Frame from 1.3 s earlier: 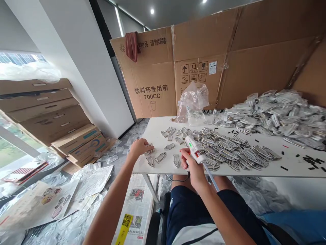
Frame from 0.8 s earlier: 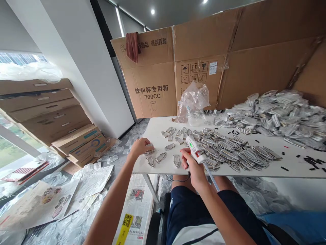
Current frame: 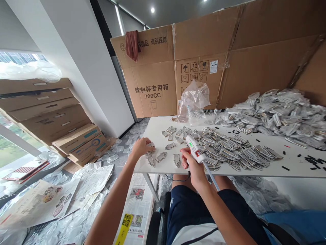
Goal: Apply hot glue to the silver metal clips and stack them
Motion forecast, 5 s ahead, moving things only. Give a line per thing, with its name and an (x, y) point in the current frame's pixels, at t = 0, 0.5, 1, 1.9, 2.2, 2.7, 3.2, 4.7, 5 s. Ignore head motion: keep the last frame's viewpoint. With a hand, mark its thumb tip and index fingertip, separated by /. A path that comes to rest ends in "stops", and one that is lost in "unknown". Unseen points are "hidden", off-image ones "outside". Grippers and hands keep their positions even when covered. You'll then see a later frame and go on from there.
silver metal clip: (177, 160) (177, 160) (177, 160) (177, 160) (177, 160) (177, 160) (177, 160) (149, 142) (149, 143)
left hand: (154, 148)/(151, 144) (153, 149)/(151, 144) (153, 148)/(151, 145) (145, 144)/(144, 142) (145, 141)/(142, 138) (150, 145)/(150, 141) (154, 144)/(152, 140) (150, 143)/(149, 140) (151, 144)/(150, 140)
right hand: (182, 150)/(182, 152) (183, 149)/(183, 152) (182, 149)/(183, 152) (183, 149)/(183, 151) (184, 148)/(184, 150) (184, 148)/(184, 150) (184, 148)/(185, 151) (188, 147)/(188, 149) (187, 147)/(188, 149)

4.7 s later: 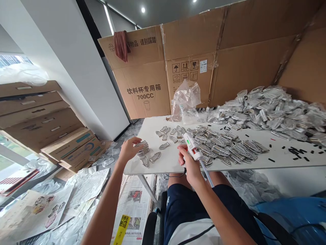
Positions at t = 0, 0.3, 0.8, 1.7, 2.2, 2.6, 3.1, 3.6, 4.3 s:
white hot glue gun: (192, 146) (192, 147) (191, 147) (191, 147) (193, 147) (194, 147) (193, 148) (186, 154) (174, 164)
silver metal clip: (164, 146) (164, 146) (164, 146) hidden hidden hidden (174, 163) (170, 161) (144, 149)
left hand: (143, 145)/(142, 142) (144, 146)/(143, 142) (153, 145)/(155, 142) (152, 155)/(153, 149) (158, 156)/(158, 150) (176, 148)/(179, 144) (174, 161)/(176, 159) (170, 160)/(172, 158) (148, 152)/(146, 151)

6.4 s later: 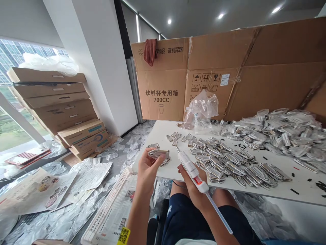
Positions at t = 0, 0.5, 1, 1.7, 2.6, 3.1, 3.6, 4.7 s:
white hot glue gun: (192, 171) (183, 175) (182, 176) (181, 175) (211, 160) (211, 160) (206, 163) hidden
silver metal clip: (158, 154) (159, 154) (159, 155) (158, 157) (177, 166) stops
silver metal clip: (197, 166) (197, 166) (197, 166) (197, 166) (197, 166) (196, 171) (186, 163) (176, 152)
left hand: (166, 153)/(161, 150) (162, 153)/(160, 149) (163, 153)/(160, 150) (162, 154)/(162, 150) (179, 170)/(183, 164) (193, 177)/(195, 178) (185, 166)/(186, 165) (174, 155)/(172, 155)
right hand: (182, 165)/(179, 171) (174, 173)/(175, 181) (176, 174)/(179, 184) (176, 174)/(175, 176) (200, 155)/(200, 161) (201, 154)/(200, 160) (195, 158)/(192, 164) unknown

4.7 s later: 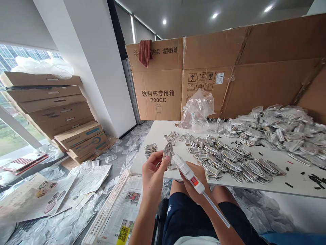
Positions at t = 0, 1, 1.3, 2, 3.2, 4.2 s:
white hot glue gun: hidden (195, 165) (192, 168) (185, 174) (193, 167) (203, 159)
silver metal clip: (167, 152) (153, 151) (164, 154) (165, 156) (158, 156) (172, 163)
left hand: (170, 155)/(168, 154) (160, 151)/(158, 149) (167, 153)/(163, 153) (167, 154)/(161, 150) (160, 153)/(155, 150) (172, 164)/(175, 157)

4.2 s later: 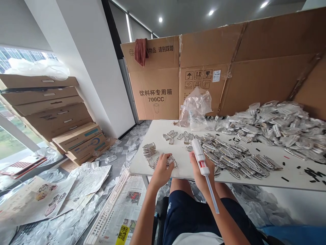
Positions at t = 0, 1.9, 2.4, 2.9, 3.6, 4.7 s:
white hot glue gun: (200, 157) hidden hidden (197, 157) hidden (185, 171)
silver metal clip: hidden hidden (180, 153) (175, 155) (161, 151) (162, 153)

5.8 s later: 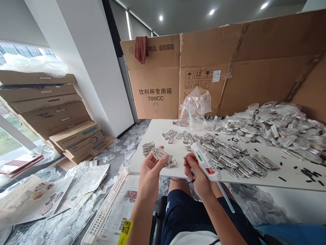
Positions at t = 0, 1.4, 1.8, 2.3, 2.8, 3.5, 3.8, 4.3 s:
white hot glue gun: (205, 161) (186, 171) (186, 172) (183, 172) (197, 163) (200, 157) (198, 157) (196, 158)
silver metal clip: (160, 154) (163, 157) (163, 157) (160, 156) (155, 155) (149, 157) (146, 157) (148, 160)
left hand: (168, 154)/(165, 148) (165, 155)/(160, 148) (164, 154)/(159, 148) (162, 155)/(157, 149) (157, 152)/(151, 147) (151, 153)/(150, 150) (151, 157)/(147, 151) (150, 161)/(147, 155)
right hand: (188, 156)/(184, 160) (176, 167)/(184, 177) (176, 168)/(185, 179) (177, 169)/(185, 177) (195, 161)/(193, 162) (190, 154)/(192, 160) (190, 154)/(190, 158) (188, 155)/(188, 160)

